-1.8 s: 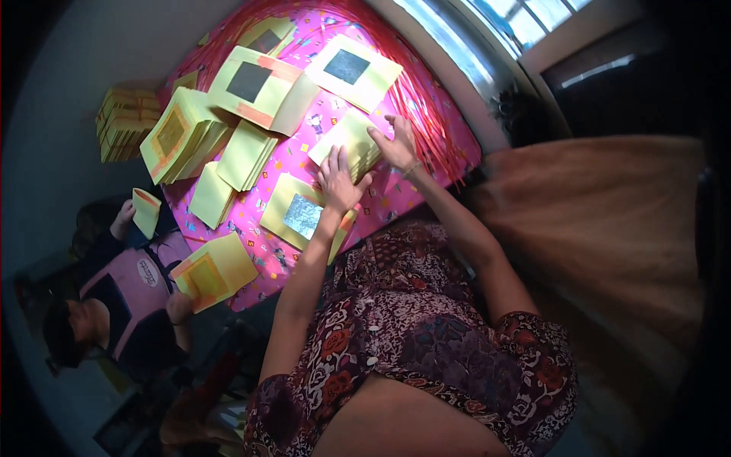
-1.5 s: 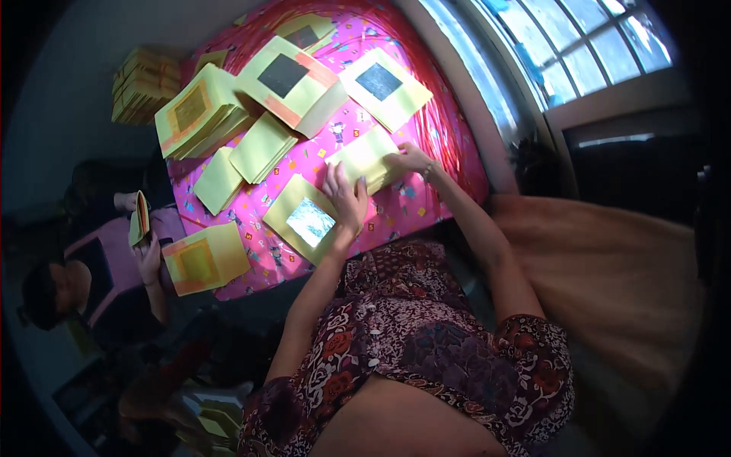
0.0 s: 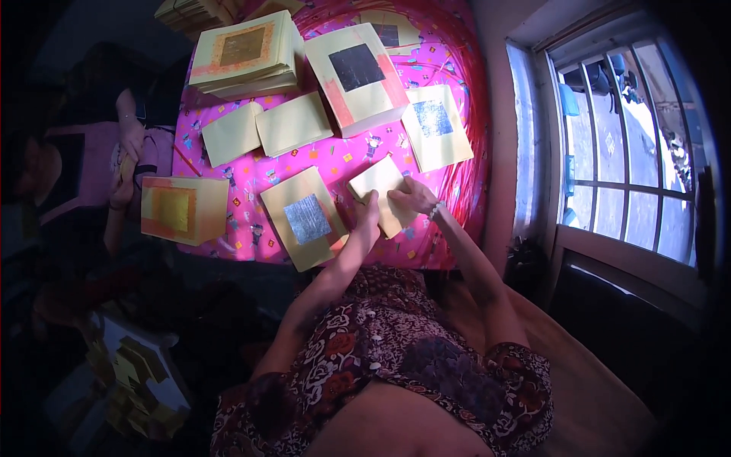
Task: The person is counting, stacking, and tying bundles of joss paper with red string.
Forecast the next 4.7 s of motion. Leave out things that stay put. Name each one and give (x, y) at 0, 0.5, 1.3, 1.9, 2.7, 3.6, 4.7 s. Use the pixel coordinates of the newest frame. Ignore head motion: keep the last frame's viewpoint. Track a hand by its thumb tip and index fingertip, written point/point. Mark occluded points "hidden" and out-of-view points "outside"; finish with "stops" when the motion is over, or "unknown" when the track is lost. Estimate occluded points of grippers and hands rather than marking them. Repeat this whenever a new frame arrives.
stack of folded yellow joss paper: (294, 123) (294, 123) (290, 119) (299, 116) (309, 104) (311, 105) (358, 183)
left hand: (376, 189)/(367, 191) (378, 188)/(358, 195) (285, 135)/(292, 142) (293, 123)/(297, 129) (302, 113)/(306, 118) (310, 123)/(311, 119) (326, 204)/(332, 174)
right hand: (390, 193)/(402, 184) (391, 189)/(398, 180) (303, 120)/(297, 107) (311, 115)/(303, 102) (324, 108)/(316, 91) (325, 107)/(325, 85) (379, 179)/(367, 163)

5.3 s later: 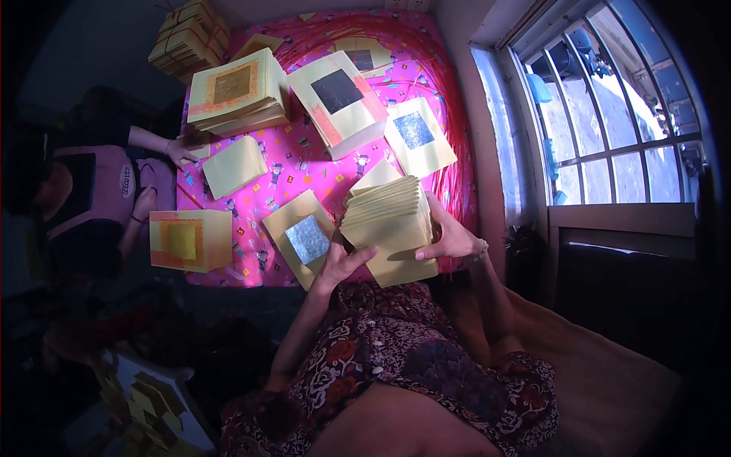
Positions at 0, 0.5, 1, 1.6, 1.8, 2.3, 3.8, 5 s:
stack of folded yellow joss paper: (375, 178) (375, 178) (375, 178) (375, 178) (375, 178) (333, 198) (385, 201) (374, 205)
stack of folded yellow joss paper: (389, 230) (384, 226) (397, 227) (393, 196) (391, 201) (382, 205) (363, 208) (350, 218)
left hand: (374, 250)/(363, 212) (373, 235)/(364, 208) (391, 230)/(377, 209) (364, 214)/(352, 212) (364, 216)/(353, 212) (367, 207)/(352, 200) (352, 203)/(358, 200) (333, 205)/(341, 207)
right hand: (412, 255)/(411, 192) (402, 237)/(404, 191) (418, 223)/(410, 191) (402, 175)/(395, 177) (397, 181)/(392, 184) (389, 188)/(387, 190) (360, 190)/(350, 195) (350, 201)/(347, 207)

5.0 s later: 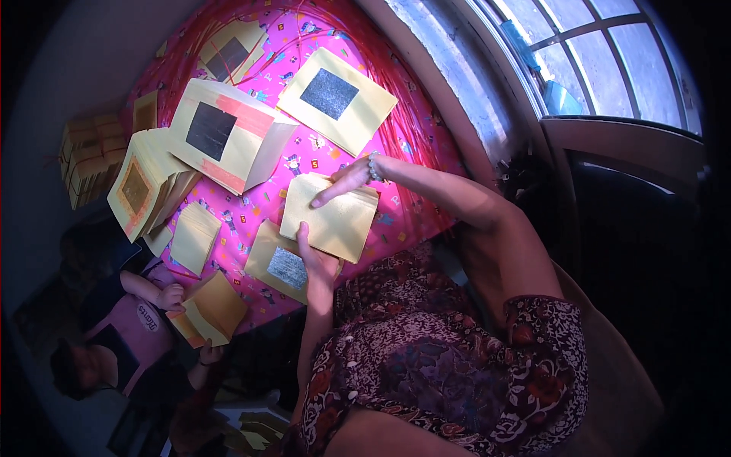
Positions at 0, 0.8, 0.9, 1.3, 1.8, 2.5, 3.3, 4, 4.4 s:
red string: hidden hidden hidden hidden hidden hidden hidden (317, 141) (291, 235)
left hand: (301, 223)/(316, 207) (297, 224)/(318, 207) (295, 225)/(317, 207) (294, 224)/(318, 208) (279, 205)/(269, 188) (272, 190)/(287, 184) (269, 195)/(288, 189) (283, 218)/(283, 211) (277, 195)/(291, 191)
right hand: (317, 207)/(325, 198) (318, 203)/(324, 205) (315, 205)/(324, 203) (312, 205)/(326, 201) (331, 153)/(340, 165) (363, 195)/(333, 197) (381, 148)/(392, 146) (355, 192)/(360, 188) (338, 285)/(341, 277)

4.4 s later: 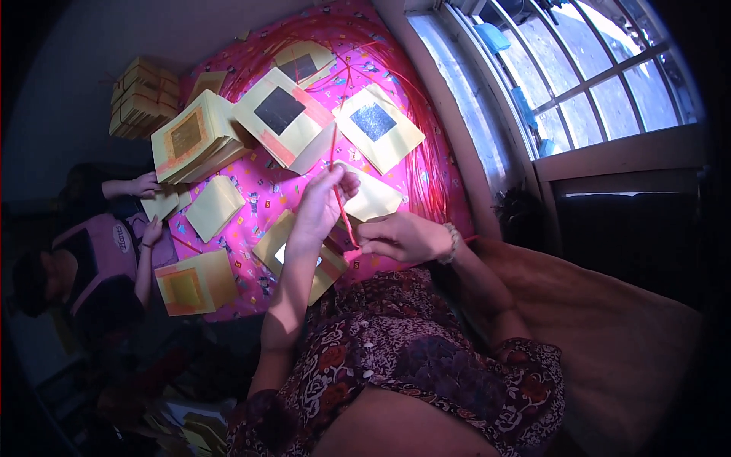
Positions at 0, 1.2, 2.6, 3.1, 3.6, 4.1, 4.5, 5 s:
stack of folded yellow joss paper: (364, 206) (364, 206) (364, 206) (364, 206) (355, 224) (355, 211) (342, 202) (359, 212)
stack of folded yellow joss paper: (369, 194) (369, 194) (369, 194) (369, 194) (357, 216) (365, 216) (351, 219) (358, 218)
red string: (339, 200) (355, 143) (376, 205) (371, 218) (375, 213) (389, 217) (355, 139) (364, 180)
left hand: (335, 167)/(347, 168) (280, 164)/(301, 155) (341, 235)/(346, 231) unknown
right hand: (370, 251)/(373, 246) (387, 125)/(380, 134) (372, 173)/(376, 180) (372, 184)/(375, 187) (373, 183)/(374, 185) (371, 177)/(369, 178) (365, 165)/(365, 165) (381, 191)/(381, 190)

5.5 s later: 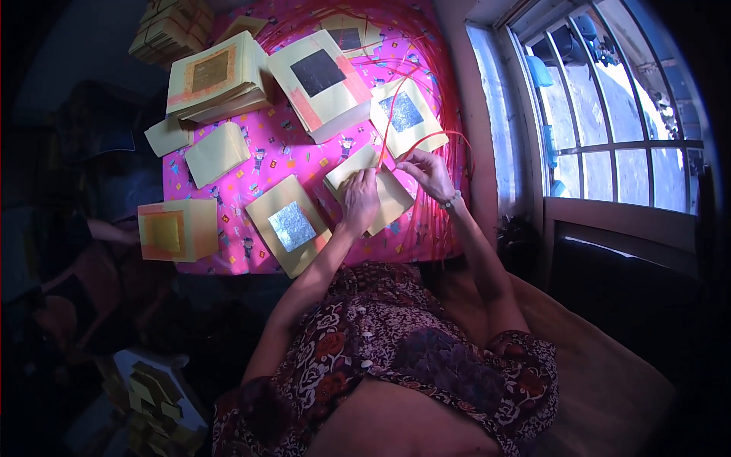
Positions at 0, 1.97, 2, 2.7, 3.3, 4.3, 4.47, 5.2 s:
stack of folded yellow joss paper: (372, 192) (372, 192) (372, 192) (372, 192) (372, 192) (362, 199) (363, 198) (356, 200)
stack of folded yellow joss paper: (372, 199) (372, 199) (372, 199) (372, 199) (372, 199) (360, 203) (359, 202) (354, 203)
red string: (386, 163) (360, 198) (361, 197) (361, 182) (361, 182) (352, 197) (354, 196) (344, 202)
left hand: (372, 183)/(374, 174) (336, 152)/(345, 151) (336, 152)/(345, 150) (335, 143)/(339, 149) (335, 145)/(338, 150) (341, 160)/(338, 166) (346, 159)/(341, 164) (340, 152)/(346, 156)
right hand: (401, 167)/(400, 165) (379, 223)/(378, 228) (376, 225)/(376, 228) (384, 222)/(380, 228) (385, 222)/(382, 227) (376, 221)/(374, 224) (377, 222)/(375, 226) (383, 216)/(381, 221)

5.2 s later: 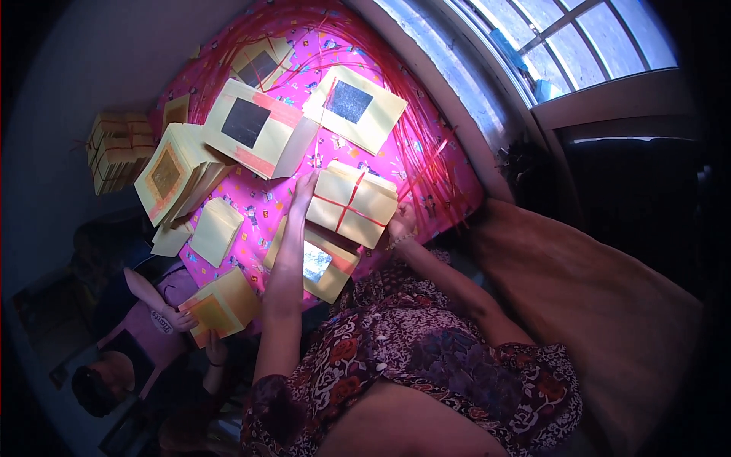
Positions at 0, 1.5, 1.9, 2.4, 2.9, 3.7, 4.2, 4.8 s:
red string: (346, 208) (361, 196) (361, 189) (392, 201) (385, 204) (380, 204) (382, 202) (397, 193)
left hand: (317, 168)/(326, 167) (371, 209)/(372, 208) (386, 196)/(382, 198) (387, 201)/(393, 193) (382, 200)/(384, 194) (376, 209)/(372, 208) (384, 204)/(385, 203) (397, 200)/(391, 198)
right hand: (389, 201)/(391, 207) (384, 204)/(387, 197) (378, 200)/(379, 190) (402, 182)/(402, 179) (392, 196)/(396, 189) (401, 197)/(413, 205) (400, 195)/(410, 205) (409, 197)/(418, 195)

